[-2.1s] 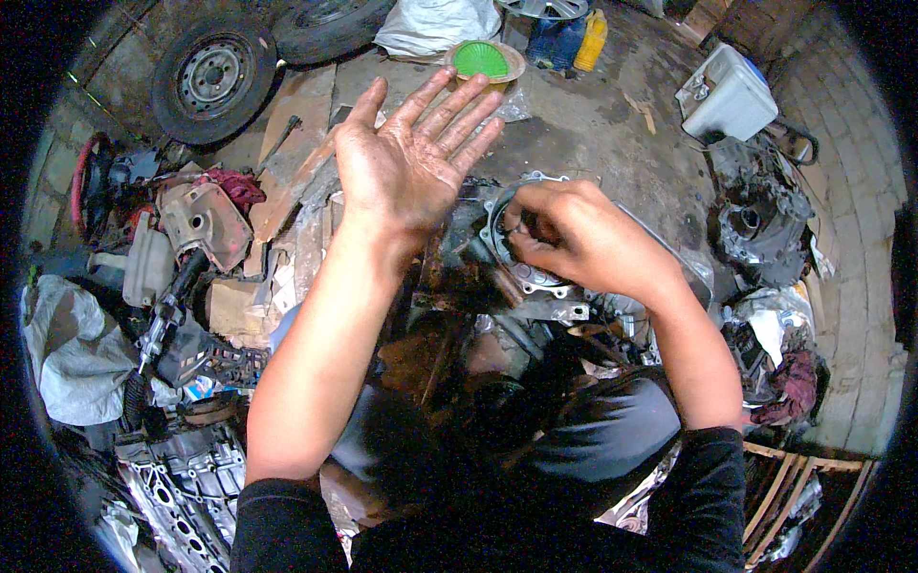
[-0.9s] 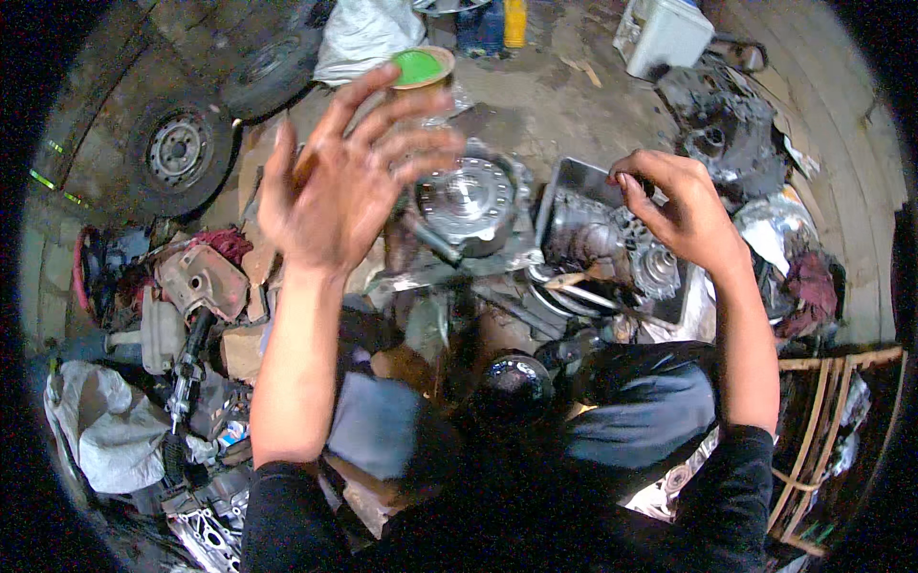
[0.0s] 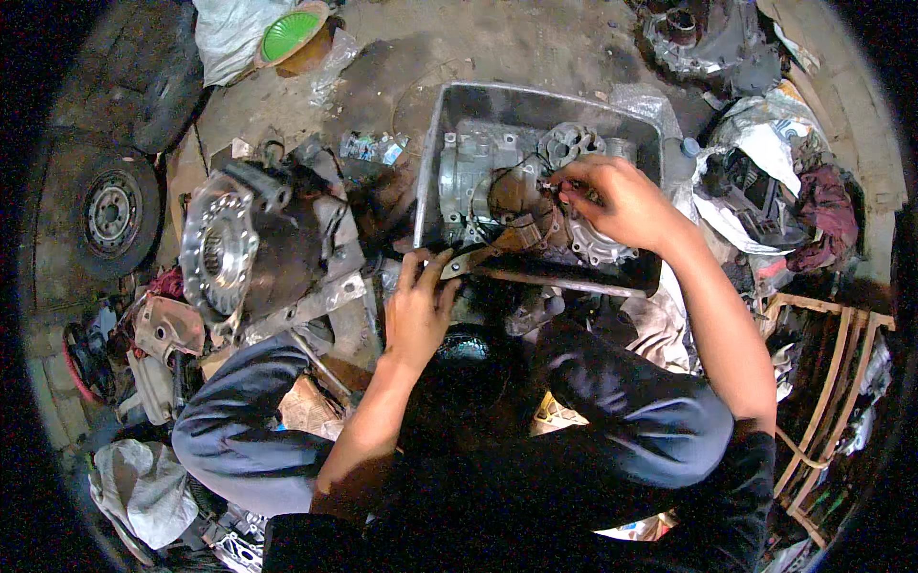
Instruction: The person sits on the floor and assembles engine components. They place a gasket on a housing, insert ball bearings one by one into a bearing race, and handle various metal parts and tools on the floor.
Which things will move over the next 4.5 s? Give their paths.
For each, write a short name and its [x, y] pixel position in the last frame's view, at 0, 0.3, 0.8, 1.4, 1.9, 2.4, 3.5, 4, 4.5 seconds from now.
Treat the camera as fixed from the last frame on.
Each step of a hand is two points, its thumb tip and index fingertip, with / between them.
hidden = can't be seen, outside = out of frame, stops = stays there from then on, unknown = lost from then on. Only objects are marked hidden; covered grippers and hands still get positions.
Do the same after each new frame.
wooden-handled brush: [498, 246] [486, 225] [485, 176] [513, 132] [559, 158] stops
left hand: [451, 284]/[445, 252] [430, 247]/[423, 226] [439, 200]/[413, 170] [450, 220]/[432, 177] [447, 209]/[432, 173] [443, 211]/[430, 174] [434, 371]/[432, 367] [430, 342]/[424, 331] [437, 314]/[432, 304]
right hand: [572, 196]/[562, 180] [544, 214]/[533, 182] [528, 204]/[511, 163] [535, 186]/[537, 138] [476, 252]/[474, 247] [447, 254]/[454, 254] [484, 244]/[481, 232] [505, 271]/[505, 262] [518, 393]/[505, 381]

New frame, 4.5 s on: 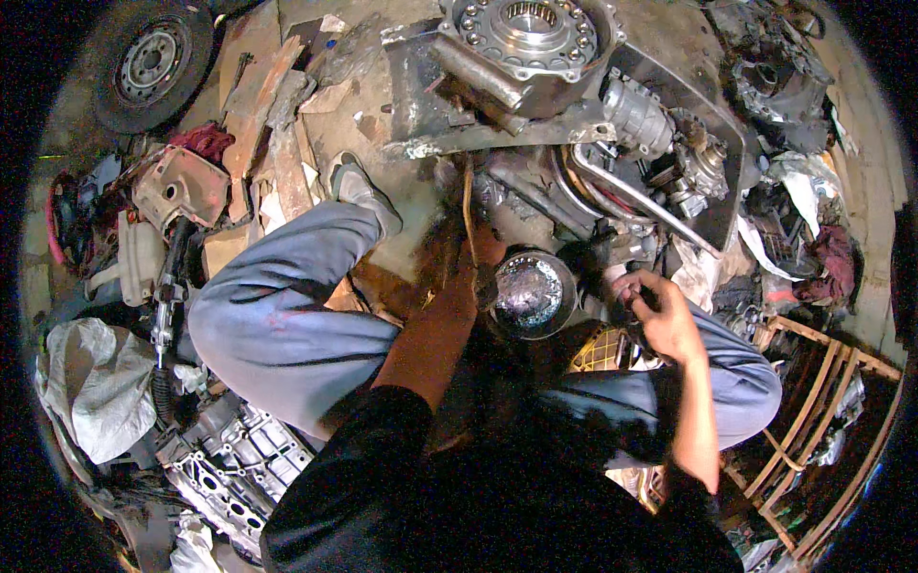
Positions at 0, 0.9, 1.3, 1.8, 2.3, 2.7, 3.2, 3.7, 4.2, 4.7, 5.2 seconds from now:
left hand: [506, 237]/[501, 227] [476, 243]/[472, 237] [468, 241]/[464, 237] [476, 226]/[470, 224] [478, 241]/[466, 242] [468, 220]/[465, 226] [466, 223]/[466, 228] [442, 224]/[450, 227] [447, 228]/[458, 228] [453, 215]/[451, 224] [499, 231]/[496, 243]
right hand: [632, 301]/[621, 288] [598, 265]/[590, 262] [594, 268]/[585, 267] [624, 256]/[616, 252] [551, 292]/[559, 293] [548, 276]/[555, 267] [558, 277]/[562, 273] [545, 263]/[548, 256] [538, 264]/[543, 257] [537, 262]/[543, 264] [548, 248]/[552, 249]

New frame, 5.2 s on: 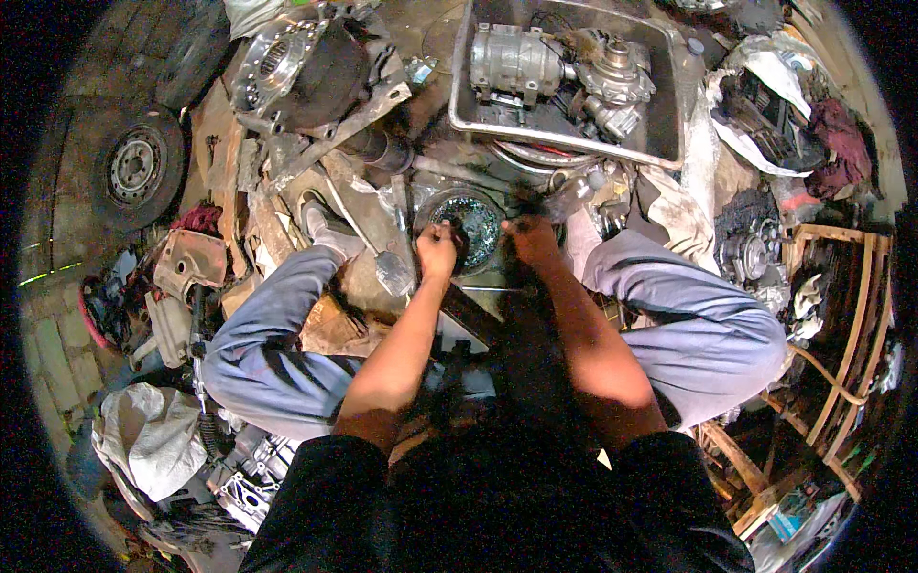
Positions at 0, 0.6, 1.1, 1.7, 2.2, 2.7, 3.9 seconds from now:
left hand: [449, 220]/[450, 232] [524, 257]/[516, 245] [241, 313]/[231, 288] [189, 105]/[196, 94] [243, 108]/[238, 65] [257, 101]/[255, 51] [210, 100]/[212, 59]
right hand: [503, 221]/[511, 221] [526, 174]/[525, 178] [497, 20]/[493, 1] [315, 5]/outside [313, 53]/[303, 39] [283, 95]/[275, 89] outside

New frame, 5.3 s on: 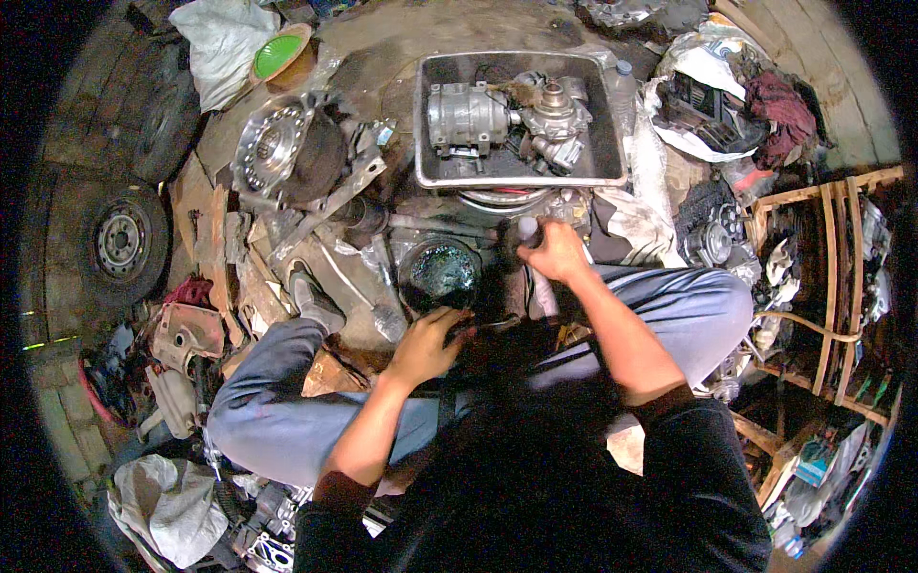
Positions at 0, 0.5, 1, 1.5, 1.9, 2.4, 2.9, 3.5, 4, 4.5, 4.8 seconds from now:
round metal bowl: [440, 274] [440, 274] [443, 274] [453, 269] [383, 258] [335, 292] [332, 290] [335, 277] [329, 265] stops
plastic bottle with blue cap: [525, 255] [551, 227] [555, 228] [552, 226] [532, 229] [469, 248] [442, 278] [426, 307] [426, 303] [424, 292] [430, 284]
left hand: [470, 333]/[468, 316] [452, 316]/[435, 302] [425, 298]/[415, 295] [429, 296]/[421, 290] [377, 298]/[357, 286] [353, 318]/[333, 317] [354, 310]/[334, 309] [359, 293]/[345, 296] [349, 288]/[333, 287] [358, 313]/[358, 315] [393, 306]/[386, 299]
right hand: [520, 249]/[537, 233] [549, 223]/[571, 207] [557, 232]/[578, 212] [549, 211]/[573, 196] [537, 209]/[561, 203] [492, 217]/[507, 196] [459, 262]/[472, 240] [461, 295]/[459, 272] [456, 295]/[456, 269] [449, 292]/[447, 267] [444, 304]/[432, 266]

